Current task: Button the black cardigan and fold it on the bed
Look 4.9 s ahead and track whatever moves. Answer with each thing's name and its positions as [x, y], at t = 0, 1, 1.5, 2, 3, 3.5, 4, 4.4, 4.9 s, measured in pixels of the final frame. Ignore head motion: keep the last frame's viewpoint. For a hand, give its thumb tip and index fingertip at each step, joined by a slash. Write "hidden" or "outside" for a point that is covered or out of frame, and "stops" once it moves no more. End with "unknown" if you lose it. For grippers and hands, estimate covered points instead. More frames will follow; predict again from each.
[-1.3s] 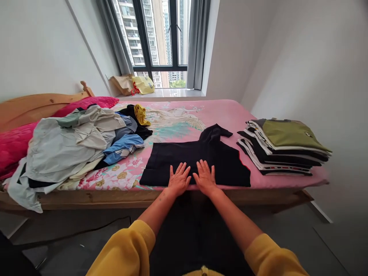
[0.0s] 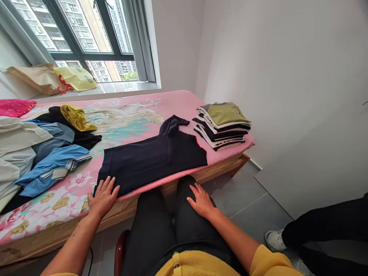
left hand: [118, 186]/[115, 177] [158, 137]/[167, 130] [172, 135]/[172, 138] [161, 199]/[160, 194] [117, 178]/[116, 172] [110, 183]/[112, 174] [125, 183]/[132, 177] [115, 168]/[123, 162] [124, 186]/[130, 175]
right hand: [190, 196]/[190, 185] [174, 159]/[168, 158] [174, 160]/[169, 158] unknown

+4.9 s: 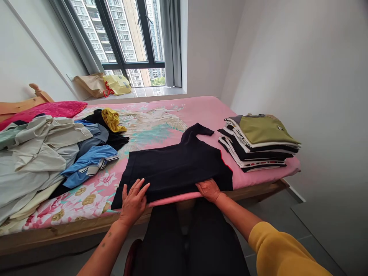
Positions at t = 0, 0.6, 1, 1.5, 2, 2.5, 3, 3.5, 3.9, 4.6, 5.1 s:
left hand: [143, 195]/[150, 185] [134, 194]/[134, 186] [132, 190]/[125, 190] [134, 194]/[127, 199] [135, 196]/[129, 194] [130, 179]/[126, 177] [127, 192]/[124, 188] [118, 196]/[115, 193] [125, 186]/[126, 186] [132, 186]/[140, 179] [153, 190]/[151, 178]
right hand: [197, 184]/[196, 184] [203, 193]/[204, 185] [199, 196]/[194, 189] [193, 206]/[187, 200] [170, 233]/[162, 229] [154, 210]/[155, 194] [191, 194]/[186, 188] unknown

